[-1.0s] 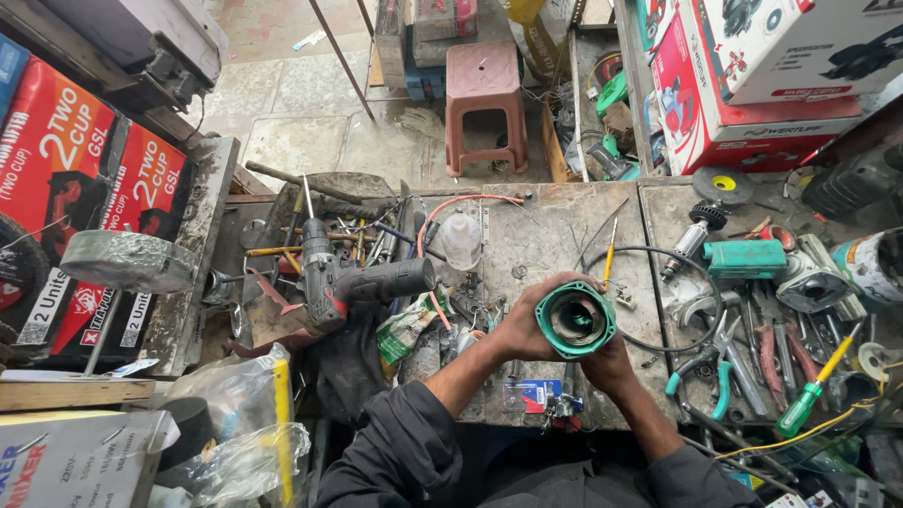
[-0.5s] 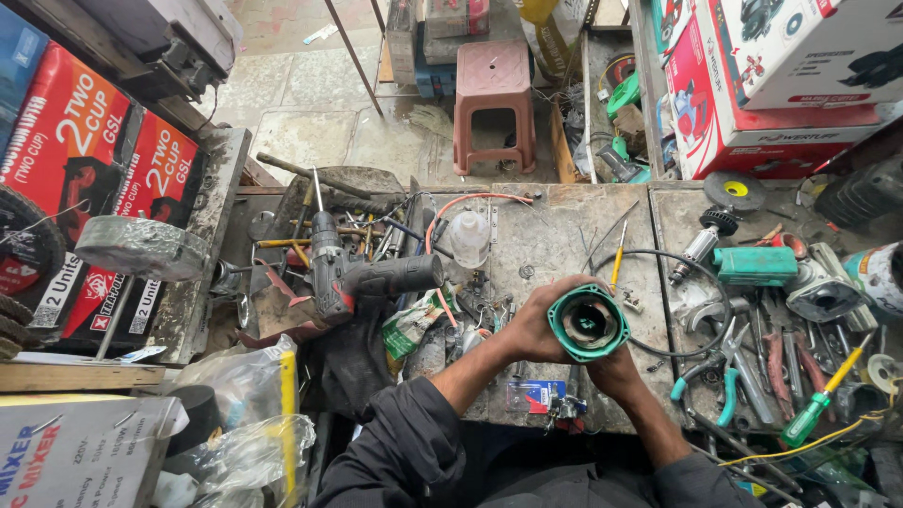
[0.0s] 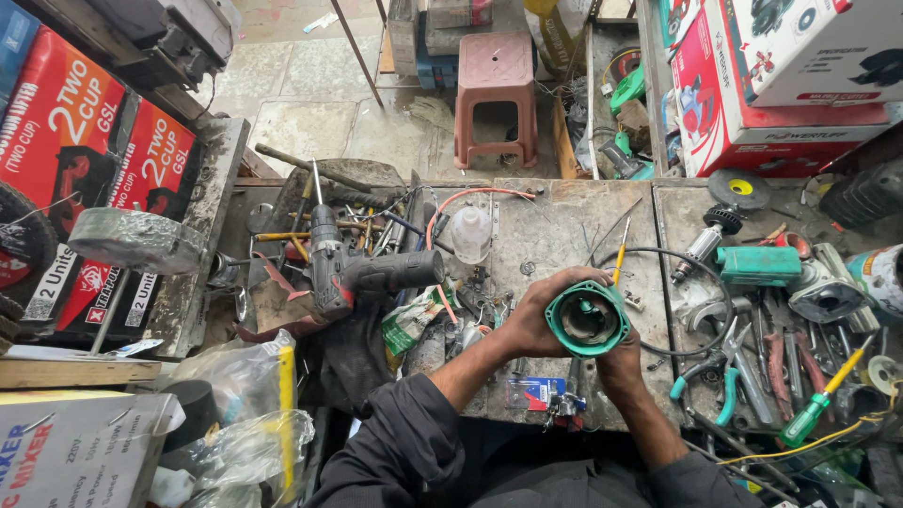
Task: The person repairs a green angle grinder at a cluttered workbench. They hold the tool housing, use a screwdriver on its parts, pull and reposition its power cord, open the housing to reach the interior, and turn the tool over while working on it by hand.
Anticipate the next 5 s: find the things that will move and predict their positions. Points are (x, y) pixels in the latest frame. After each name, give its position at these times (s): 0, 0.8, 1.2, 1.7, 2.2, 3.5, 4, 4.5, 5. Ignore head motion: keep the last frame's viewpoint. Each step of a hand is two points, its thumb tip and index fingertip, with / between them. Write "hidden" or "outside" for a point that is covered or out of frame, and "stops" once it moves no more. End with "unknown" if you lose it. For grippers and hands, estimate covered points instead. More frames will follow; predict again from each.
green angle grinder housing: (586, 320) (537, 267) (552, 283) (550, 282) (558, 297) (555, 288) (555, 293) (556, 292) (551, 285)
left hand: (600, 346)/(603, 280) (540, 246)/(533, 241) (547, 250)/(565, 272) (548, 249)/(561, 268) (563, 264)/(570, 282) (563, 261)/(564, 267) (564, 264)/(561, 267) (565, 265)/(563, 266) (561, 259)/(556, 257)
right hand: (586, 325)/(587, 306) (563, 333)/(581, 296) (567, 323)/(585, 299) (596, 313)/(580, 302) (603, 323)/(568, 316) (600, 328)/(586, 321) (588, 339)/(576, 323) (599, 334)/(609, 344) (618, 347)/(586, 320)

